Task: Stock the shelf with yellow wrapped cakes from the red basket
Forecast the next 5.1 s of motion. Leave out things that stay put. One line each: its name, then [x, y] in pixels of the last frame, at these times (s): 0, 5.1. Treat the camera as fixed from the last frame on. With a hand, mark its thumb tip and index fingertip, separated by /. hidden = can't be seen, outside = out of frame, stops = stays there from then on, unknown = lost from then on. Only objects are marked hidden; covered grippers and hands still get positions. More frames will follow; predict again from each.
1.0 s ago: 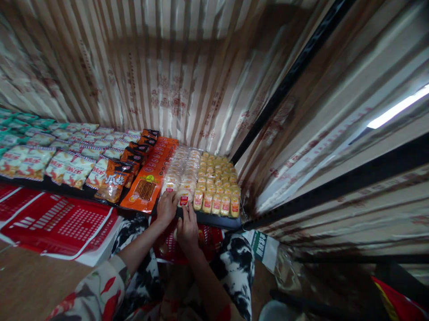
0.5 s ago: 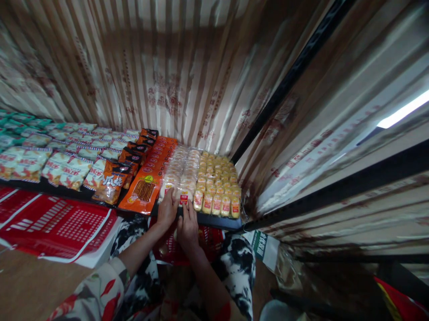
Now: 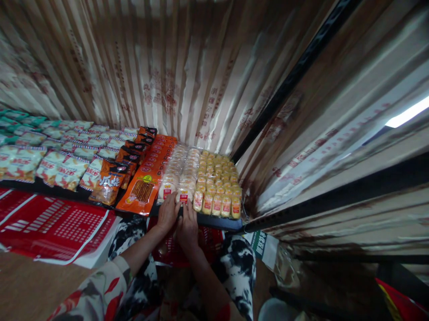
left hand: [180, 201]/[177, 194] [170, 247]/[174, 236]
right hand: [183, 216]/[183, 203] [178, 233]/[181, 226]

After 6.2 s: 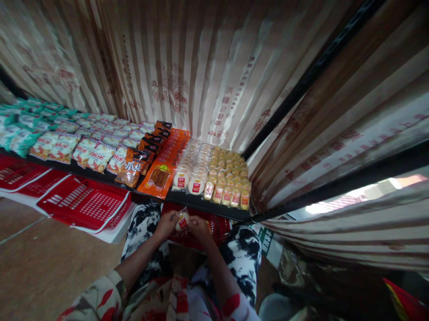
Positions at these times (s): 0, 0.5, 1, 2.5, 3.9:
round pale cake in clear wrapper with red label: [182, 220] [181, 217] [180, 196] [180, 184] [182, 179]
left hand: [178, 215]/[181, 218] [179, 210]/[182, 211] [173, 196]/[171, 185] [177, 198]/[180, 189] [179, 196]/[182, 184]
right hand: [188, 223]/[187, 222] [186, 221]/[185, 218] [184, 200]/[184, 200] [192, 199]/[192, 187] [192, 197]/[193, 185]

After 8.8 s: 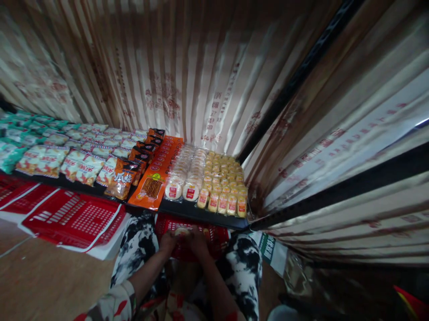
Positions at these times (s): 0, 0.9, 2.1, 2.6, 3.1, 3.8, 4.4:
round pale cake in clear wrapper with red label: [182, 232] [182, 225] [188, 201] [188, 199] [188, 197] stops
right hand: [190, 234]/[187, 231] [188, 224]/[187, 218] [189, 215]/[195, 198] [190, 215]/[192, 201] [193, 216]/[191, 205] [199, 216]/[197, 205] [198, 216]/[196, 206]

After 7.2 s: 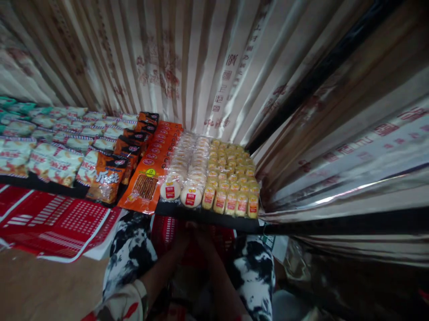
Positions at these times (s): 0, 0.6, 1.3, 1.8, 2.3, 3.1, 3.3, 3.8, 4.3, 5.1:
round pale cake in clear wrapper with red label: [191, 225] [185, 230] [178, 224] [171, 207] [171, 198] [172, 193] [174, 194] [173, 195] [171, 193] [171, 190]
left hand: [190, 231]/[193, 231] [179, 239]/[177, 228] [166, 233]/[161, 214] [163, 216]/[156, 200] [169, 206]/[159, 191] [175, 202]/[164, 187] [176, 202]/[165, 187] [175, 204]/[166, 188] [176, 203]/[174, 189] [180, 192]/[176, 178]
right hand: [194, 221]/[194, 218] [188, 241]/[186, 234] [180, 236]/[179, 227] [176, 217]/[175, 212] [178, 210]/[176, 203] [181, 209]/[178, 199] [188, 210]/[184, 199] [189, 215]/[185, 200] stops

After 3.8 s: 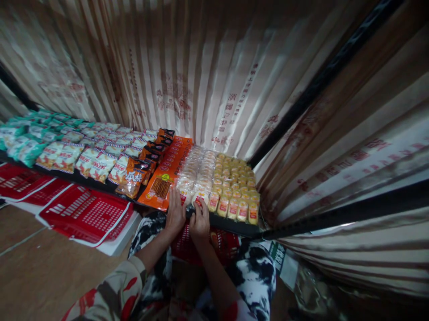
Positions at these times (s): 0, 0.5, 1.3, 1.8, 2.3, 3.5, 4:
round pale cake in clear wrapper with red label: [182, 197] [181, 195] [181, 193] [182, 189] [182, 188] [181, 193] [180, 199]
left hand: [184, 203]/[179, 189] [186, 202]/[185, 190] [189, 194]/[187, 182] [189, 194]/[187, 182] [186, 195]/[187, 183] [189, 196]/[186, 183] [191, 239]/[198, 234]
right hand: [196, 213]/[193, 201] [196, 212]/[193, 202] [196, 212]/[192, 202] [196, 197]/[197, 188] [195, 187]/[197, 180] [201, 222]/[199, 212] [212, 238]/[206, 231]

